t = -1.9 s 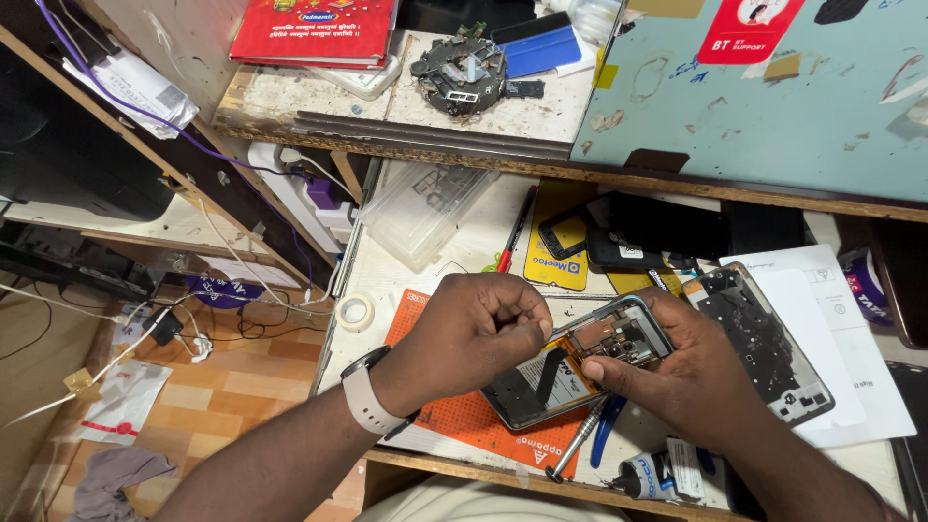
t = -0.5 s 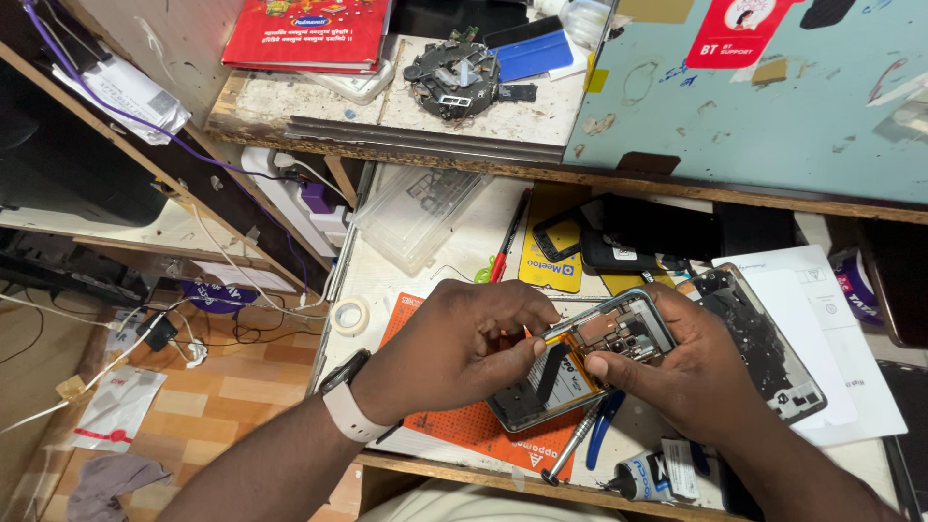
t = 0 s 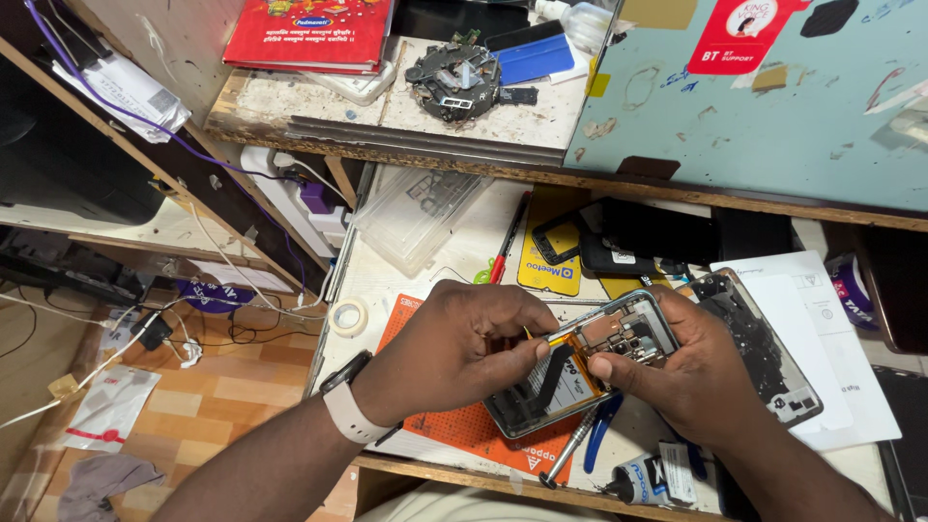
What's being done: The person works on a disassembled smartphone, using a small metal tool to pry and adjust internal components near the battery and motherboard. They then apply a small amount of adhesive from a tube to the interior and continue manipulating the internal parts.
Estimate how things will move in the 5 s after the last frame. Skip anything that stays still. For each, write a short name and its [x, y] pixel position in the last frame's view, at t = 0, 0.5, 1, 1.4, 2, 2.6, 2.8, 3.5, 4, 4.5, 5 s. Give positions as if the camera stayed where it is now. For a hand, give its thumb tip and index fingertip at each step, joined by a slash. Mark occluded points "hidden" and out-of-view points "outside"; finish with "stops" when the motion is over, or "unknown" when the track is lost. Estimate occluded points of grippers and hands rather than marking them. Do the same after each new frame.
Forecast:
opened smartphone with exposed battery and motherboard: [580, 364] [582, 366] [602, 341] [547, 358] [537, 360] [538, 364] [537, 364] [539, 362] [537, 345] [540, 340] [572, 347]
left hand: [541, 351]/[547, 339] [544, 352]/[550, 340] [561, 376]/[559, 323] [542, 336]/[537, 292] [531, 332]/[524, 292] [534, 338]/[525, 301] [533, 337]/[527, 301] [531, 333]/[525, 302] [530, 312]/[523, 279] [526, 303]/[522, 275] [540, 364]/[555, 311]
right hand: [599, 367]/[600, 334] [599, 367]/[600, 335] [628, 347]/[634, 319] [593, 375]/[612, 342] [579, 382]/[588, 355] [575, 386]/[591, 368] [574, 386]/[591, 368] [577, 381]/[590, 358] [578, 363]/[585, 341] [577, 362]/[590, 311] [609, 331]/[614, 288]

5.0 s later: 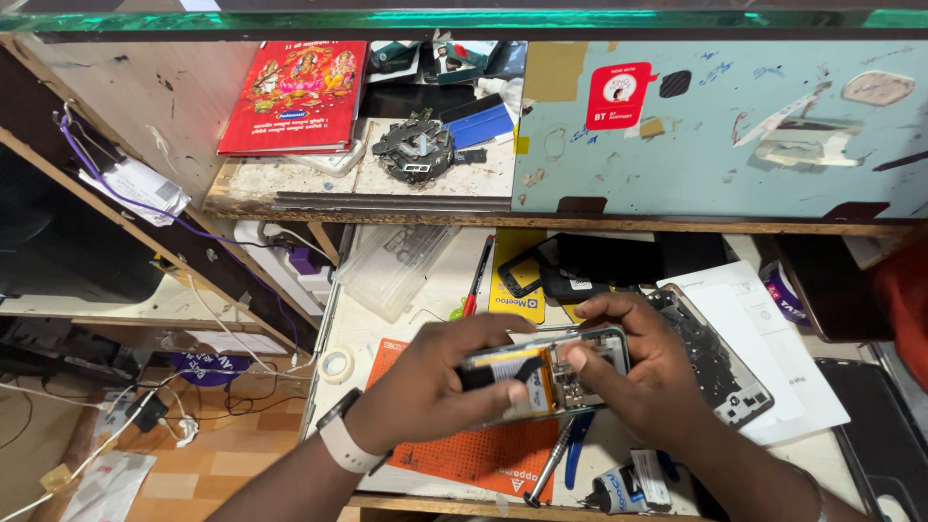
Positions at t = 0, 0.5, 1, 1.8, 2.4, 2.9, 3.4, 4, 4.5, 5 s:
opened smartphone with exposed battery and motherboard: [544, 376] [545, 387] [546, 384] [537, 373] [529, 332] [522, 328] [530, 337] [536, 362] [542, 364] [544, 370]
left hand: [514, 394]/[524, 344] [526, 407]/[527, 359] [529, 405]/[530, 359] [528, 386]/[542, 336] [513, 345]/[524, 301] [509, 341]/[518, 302] [514, 355]/[514, 310] [523, 376]/[526, 331] [524, 381]/[531, 330] [524, 384]/[533, 329]
right hand: [576, 357]/[577, 317] [573, 368]/[574, 329] [574, 366]/[574, 326] [561, 349]/[562, 313] [553, 312]/[553, 278] [545, 311]/[546, 281] [549, 319]/[553, 280] [558, 337]/[559, 296] [564, 340]/[565, 303] [569, 343]/[568, 309]

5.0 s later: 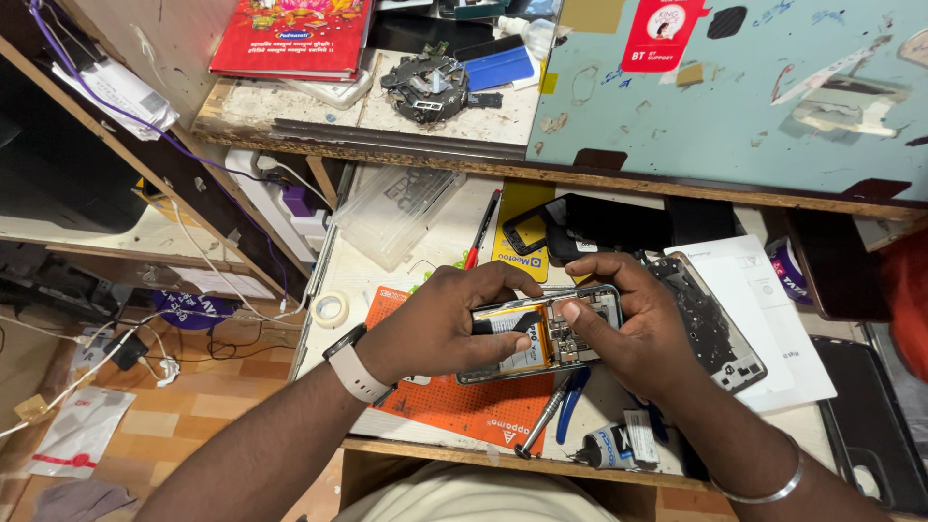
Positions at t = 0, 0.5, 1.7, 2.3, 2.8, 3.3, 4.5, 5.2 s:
opened smartphone with exposed battery and motherboard: [541, 334] [543, 335] [546, 332] [550, 341] [544, 320] [381, 308] [458, 365] [492, 422]
left hand: [522, 345]/[535, 293] [524, 350]/[535, 295] [530, 359]/[547, 268] [505, 430]/[561, 292] [503, 378]/[548, 261] [374, 357]/[366, 264] [453, 421]/[440, 315] [458, 481]/[496, 365]
right hand: [568, 309]/[569, 276] [571, 312]/[572, 278] [573, 311]/[574, 275] [584, 312]/[583, 275] [651, 268]/[602, 241] [514, 338]/[518, 324] [551, 324]/[549, 312] [555, 398]/[511, 378]

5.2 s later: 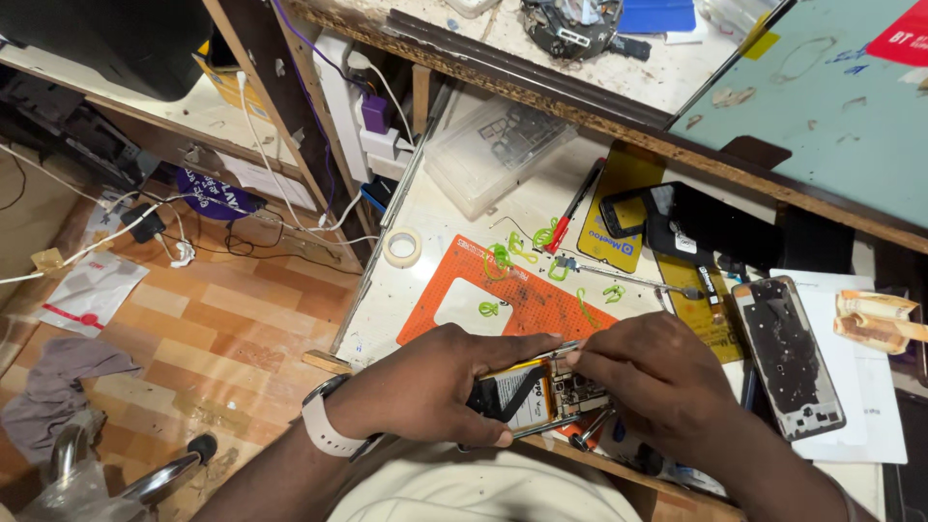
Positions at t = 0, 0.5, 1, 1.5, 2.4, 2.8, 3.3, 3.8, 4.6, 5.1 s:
opened smartphone with exposed battery and motherboard: [541, 394] [541, 403] [534, 404] [532, 406] [537, 425] stops
left hand: [496, 443]/[556, 339] [494, 456]/[557, 347] [493, 457]/[552, 348] [490, 459]/[549, 351] [493, 475]/[553, 373] [492, 477]/[534, 381] [497, 478]/[540, 385] [494, 480]/[533, 382] [495, 479]/[538, 387] [494, 481]/[537, 390]
right hand: [606, 385]/[574, 357] [594, 389]/[564, 360] [590, 404]/[554, 354] [591, 409]/[554, 362] [553, 396]/[566, 390] [555, 405]/[559, 395] [550, 405]/[557, 399] [553, 420]/[550, 403] [579, 419]/[571, 399] [569, 407]/[573, 383]

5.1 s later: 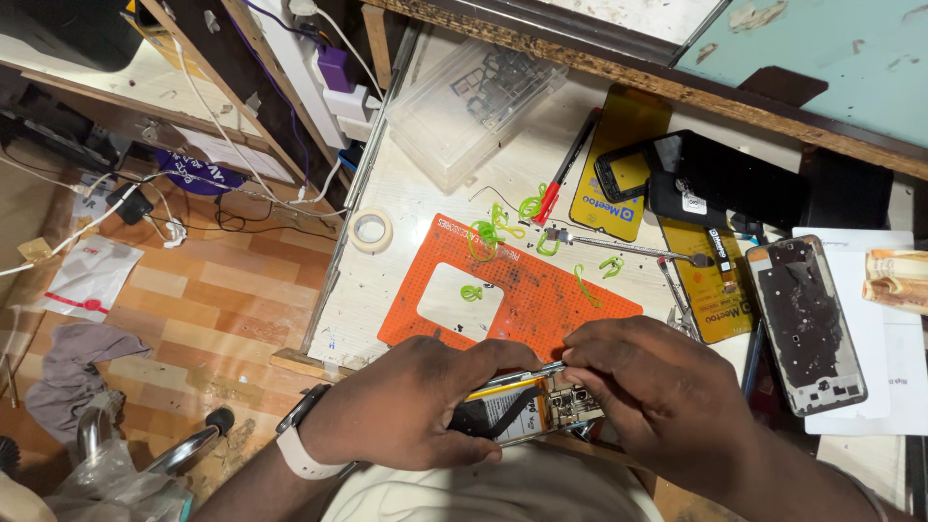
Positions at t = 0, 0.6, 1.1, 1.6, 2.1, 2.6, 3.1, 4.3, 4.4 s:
right hand: [568, 381]/[571, 356] [596, 411]/[581, 370] [598, 407]/[581, 379] [595, 412]/[576, 377] [593, 407]/[573, 376] [598, 406]/[576, 374] [603, 409]/[580, 380] [609, 396]/[596, 375] [607, 393]/[594, 371]

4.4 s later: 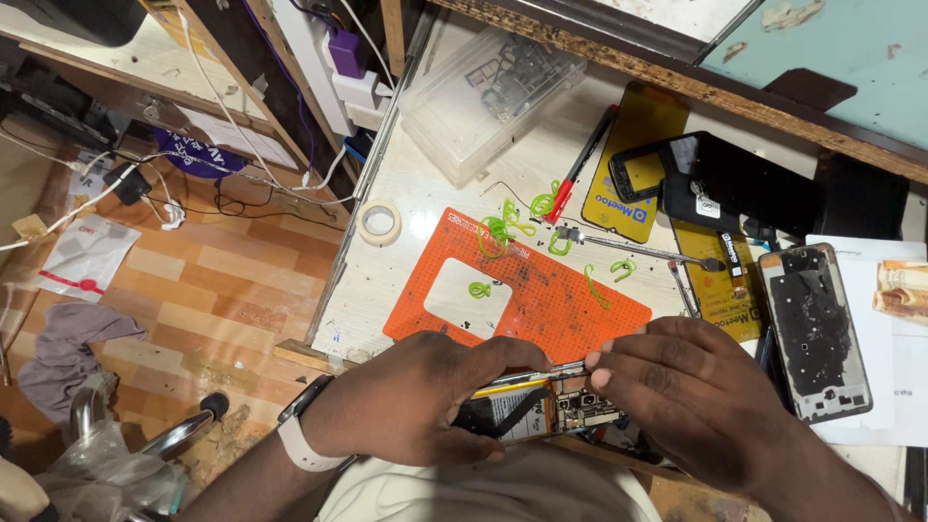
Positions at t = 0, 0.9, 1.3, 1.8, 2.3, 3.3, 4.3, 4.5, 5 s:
right hand: [612, 395]/[600, 373] [606, 411]/[588, 381] [599, 404]/[578, 378] [595, 411]/[573, 372] [594, 399]/[573, 365] [573, 391]/[569, 374] [557, 387]/[557, 382] [561, 379]/[561, 374] [571, 369]/[569, 369]

